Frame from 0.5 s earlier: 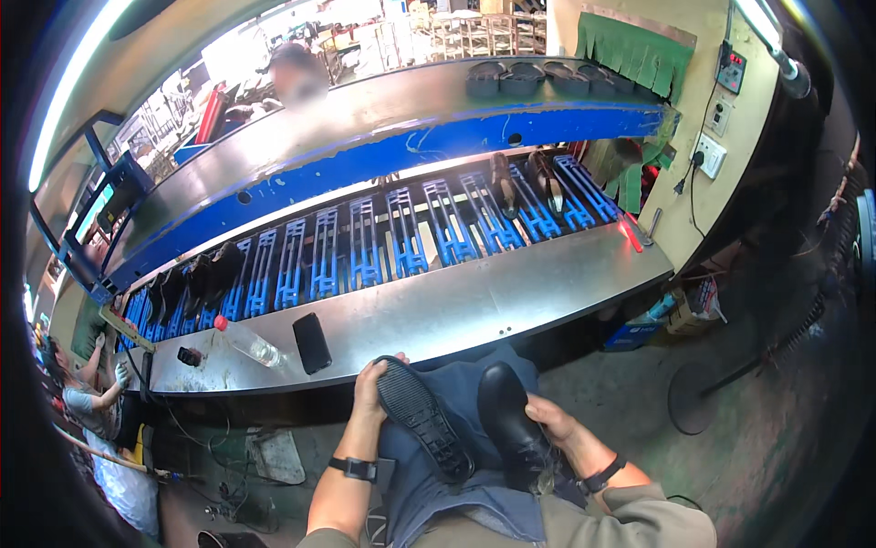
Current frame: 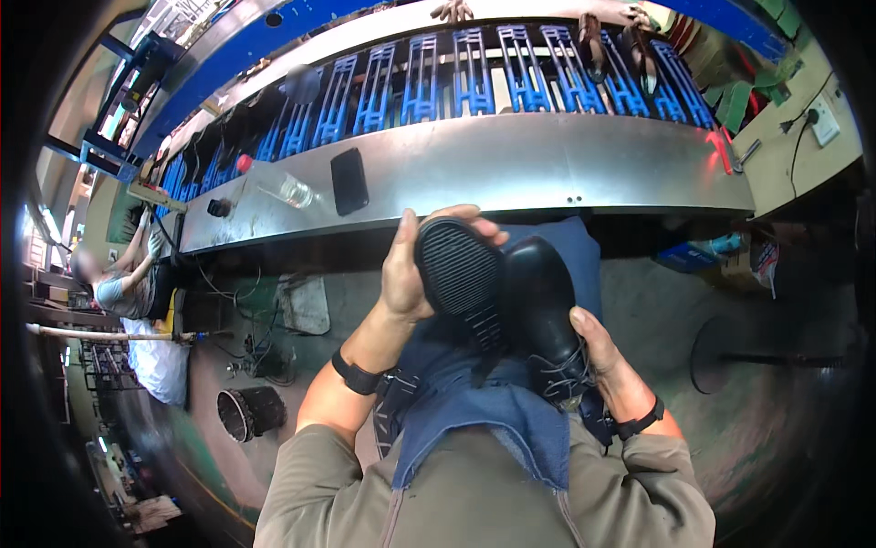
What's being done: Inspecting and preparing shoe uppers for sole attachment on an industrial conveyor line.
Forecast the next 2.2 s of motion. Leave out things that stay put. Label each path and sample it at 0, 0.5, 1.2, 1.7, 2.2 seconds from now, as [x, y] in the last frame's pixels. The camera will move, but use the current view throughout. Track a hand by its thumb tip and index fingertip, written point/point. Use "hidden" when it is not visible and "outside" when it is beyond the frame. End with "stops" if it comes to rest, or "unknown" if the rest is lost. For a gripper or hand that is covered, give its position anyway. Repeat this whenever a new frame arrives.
black rubber shoe sole: [463, 285] [467, 279] [477, 284] [501, 287] [512, 276]
black leather lace-up shoe upper: [543, 318] [502, 339] [504, 338] [511, 341] [545, 317]
left hand: [400, 207]/[475, 207] [426, 265]/[506, 265] [439, 277]/[507, 270] [496, 349]/[495, 271] [541, 335]/[497, 239]
right hand: [575, 304]/[537, 310] [541, 329]/[500, 318] [540, 326]/[504, 319] [543, 329]/[507, 323] [571, 298]/[523, 300]

